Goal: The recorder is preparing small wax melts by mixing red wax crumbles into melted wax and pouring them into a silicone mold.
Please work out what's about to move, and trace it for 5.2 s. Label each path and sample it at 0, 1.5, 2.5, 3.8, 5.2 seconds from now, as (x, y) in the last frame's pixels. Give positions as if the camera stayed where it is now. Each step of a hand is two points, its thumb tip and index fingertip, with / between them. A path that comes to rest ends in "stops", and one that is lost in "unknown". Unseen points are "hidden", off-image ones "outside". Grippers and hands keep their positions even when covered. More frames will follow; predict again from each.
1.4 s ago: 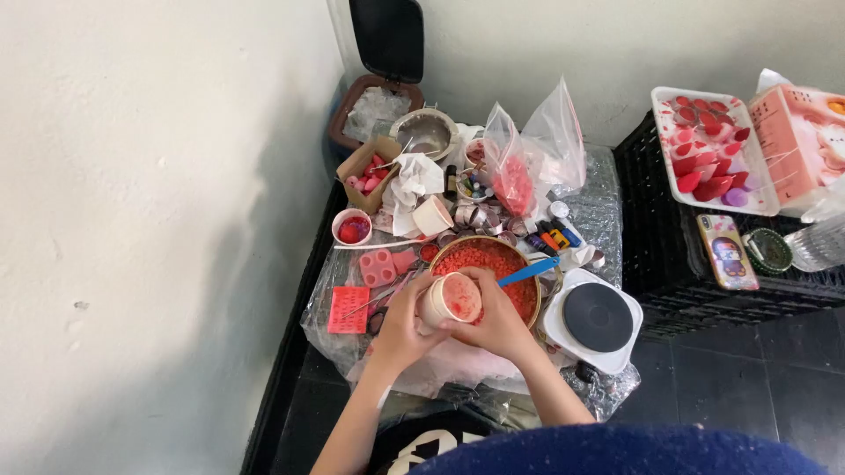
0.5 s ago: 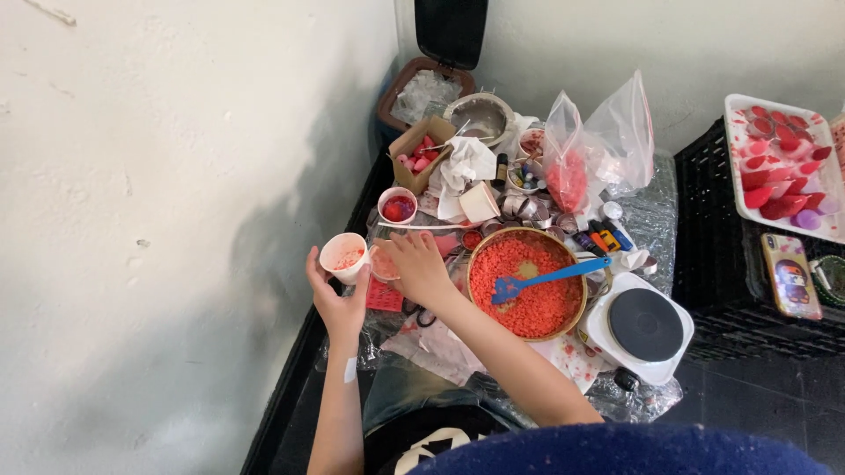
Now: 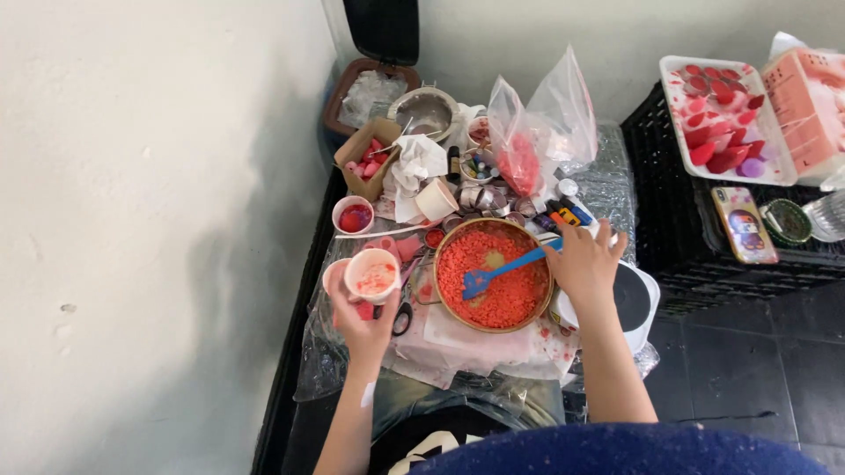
white paper cup for red wax crumbles: (372, 277) (401, 292) (407, 290) (443, 296) (448, 300)
blue silicone spatula: (515, 264) (502, 273) (544, 307) (544, 291) (541, 243)
left hand: (390, 290)/(331, 266) (415, 308)/(372, 279) (422, 305)/(375, 277) (457, 322)/(422, 268) (460, 323)/(422, 262)
right hand: (549, 245)/(571, 217) (521, 260)/(518, 263) (550, 295)/(546, 297) (566, 292)/(567, 285) (552, 227)/(553, 224)

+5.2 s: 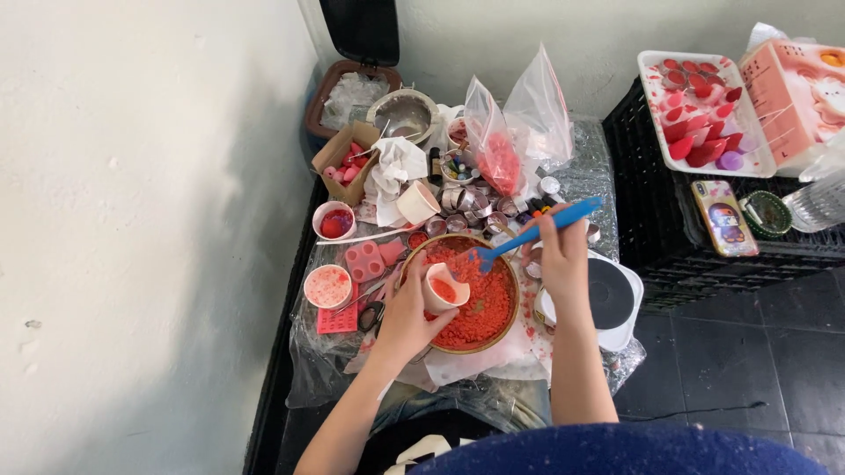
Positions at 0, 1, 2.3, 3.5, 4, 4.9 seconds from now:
white paper cup for red wax crumbles: (444, 289) (440, 285) (419, 292) (417, 297) (394, 286) (405, 281)
blue silicone spatula: (536, 232) (509, 274) (514, 233) (502, 243) stops
pink spoon with long pale handle: (367, 237) (367, 237) (367, 237) (370, 222) (496, 260) (509, 260)
left hand: (455, 312)/(419, 250) (450, 312)/(415, 249) (436, 313)/(393, 266) (433, 317)/(388, 271) (411, 299)/(367, 269) (422, 296)/(380, 259)
right hand: (547, 218)/(548, 215) (526, 262)/(522, 262) (525, 257)/(532, 249) (400, 222)/(394, 215) (500, 255)/(494, 246) (524, 258)/(525, 252)

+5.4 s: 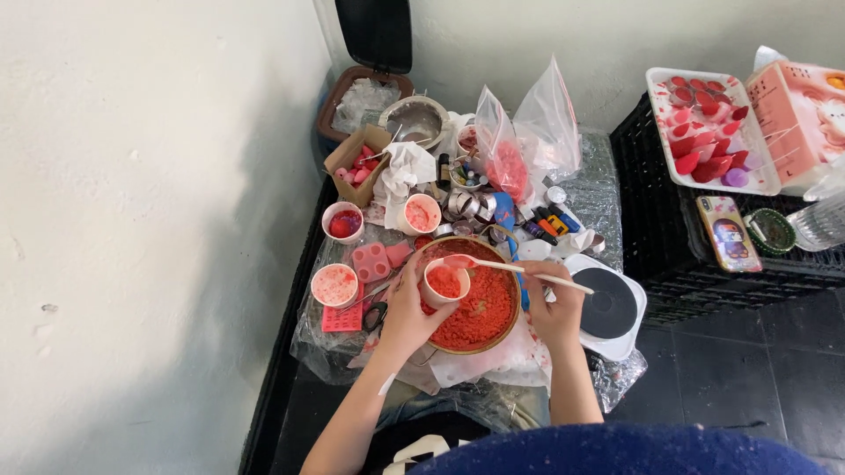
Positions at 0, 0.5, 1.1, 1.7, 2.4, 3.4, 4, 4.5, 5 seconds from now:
white paper cup for red wax crumbles: (445, 282) (431, 278) (415, 267) (451, 269) (431, 265) (448, 278) (430, 267) (414, 266) (449, 277)
pink spoon with long pale handle: (518, 269) (518, 284) (511, 292) (514, 272) (499, 316) (510, 289) (482, 309) (520, 285) (517, 279)
left hand: (456, 307)/(420, 251) (446, 303)/(411, 252) (431, 288)/(381, 242) (461, 293)/(427, 234) (444, 287)/(405, 237) (457, 303)/(425, 244) (442, 287)/(407, 241) (427, 286)/(382, 241) (456, 305)/(426, 240)
right hand: (528, 275)/(530, 269) (530, 288)/(529, 283) (520, 295)/(521, 295) (522, 283)/(521, 274) (509, 311)/(514, 313) (518, 299)/(515, 294) (493, 311)/(494, 311) (533, 287)/(532, 287) (528, 295)/(524, 288)

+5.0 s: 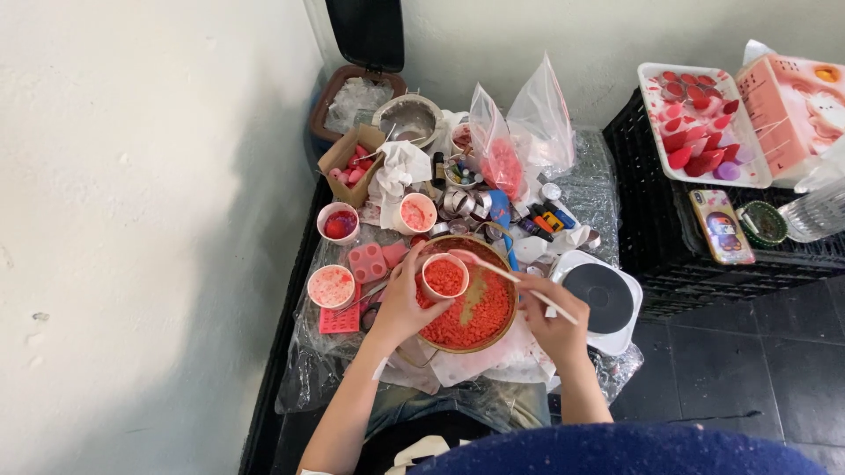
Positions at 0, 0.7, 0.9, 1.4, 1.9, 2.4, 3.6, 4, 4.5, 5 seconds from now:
white paper cup for red wax crumbles: (444, 277) (432, 268) (427, 271) (447, 281) (436, 275) (425, 266) (425, 265) (430, 261) (438, 272) (447, 271)
pink spoon with long pale handle: (512, 278) (487, 316) (489, 302) (518, 274) (510, 269) (485, 306) (506, 283) (483, 312) (542, 281) (531, 270)
left hand: (452, 305)/(420, 241) (444, 293)/(408, 243) (439, 295)/(401, 243) (454, 306)/(420, 246) (449, 300)/(408, 246) (438, 287)/(396, 241) (437, 290)/(397, 242) (441, 285)/(400, 237) (446, 296)/(412, 239) (455, 298)/(425, 237)
right hand: (524, 293)/(519, 286) (492, 316)/(492, 317) (499, 302)/(498, 302) (529, 284)/(526, 277) (518, 276)/(516, 270) (493, 306)/(491, 311) (519, 294)/(511, 286) (491, 315)/(485, 316) (554, 290)/(547, 285) (540, 286)/(532, 278)

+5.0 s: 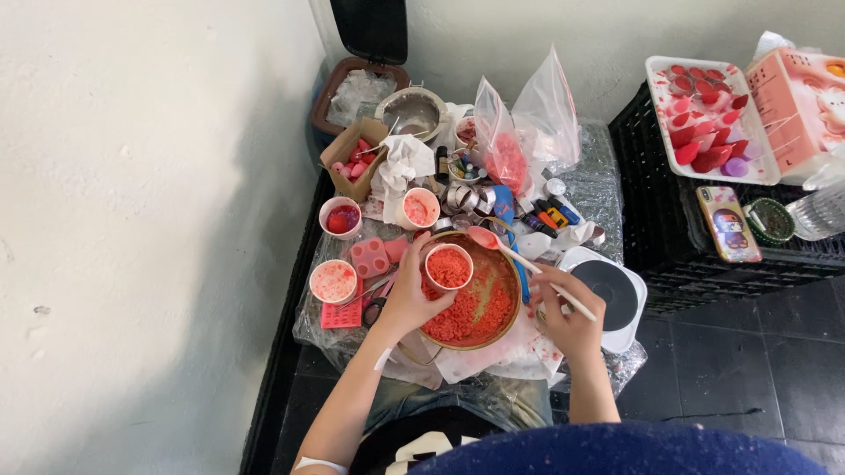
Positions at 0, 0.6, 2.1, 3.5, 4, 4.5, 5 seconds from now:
white paper cup for red wax crumbles: (448, 268) (421, 257) (425, 262) (430, 263) (424, 259) (431, 263) (441, 269)
pink spoon with long pale handle: (532, 268) (478, 305) (505, 317) (507, 276) (484, 310) (528, 269) (518, 283)
left hand: (455, 296)/(425, 234) (433, 280)/(395, 230) (440, 284)/(400, 235) (443, 287)/(402, 236) (436, 282)/(395, 233) (441, 286)/(402, 232) (449, 294)/(416, 236)
right hand: (541, 284)/(533, 277) (490, 307)/(482, 306) (513, 319)/(512, 317) (515, 287)/(514, 279) (491, 312)/(492, 313) (541, 279)/(539, 274) (531, 298)/(527, 290)

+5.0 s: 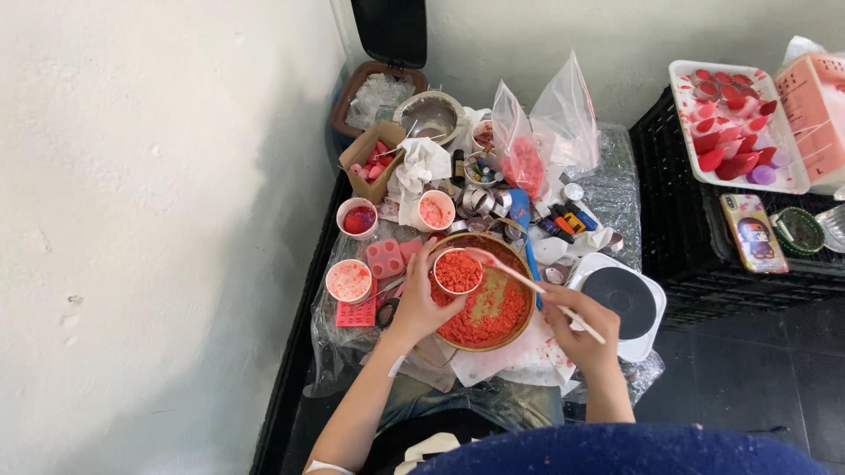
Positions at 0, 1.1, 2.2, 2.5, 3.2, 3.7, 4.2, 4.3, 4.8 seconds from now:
white paper cup for red wax crumbles: (457, 272) (436, 265) (463, 279) (460, 277) (456, 277) (458, 279) (467, 283) (467, 285) (481, 283)
pink spoon with long pale handle: (535, 288) (537, 301) (525, 300) (531, 298) (531, 292) (515, 340) stops
left hand: (464, 297)/(433, 238) (450, 286)/(412, 238) (470, 305)/(441, 241) (468, 303)/(439, 242) (458, 301)/(432, 240) (463, 301)/(431, 240) (469, 312)/(441, 246) (468, 314)/(443, 245) (453, 298)/(444, 257)
right hand: (547, 303)/(544, 295) (554, 308)/(549, 304) (530, 316)/(526, 306) (534, 315)/(533, 307) (525, 307)/(521, 296) (504, 298)/(499, 264) (473, 310)/(479, 254) (472, 311)/(477, 257) (476, 308)/(490, 257)

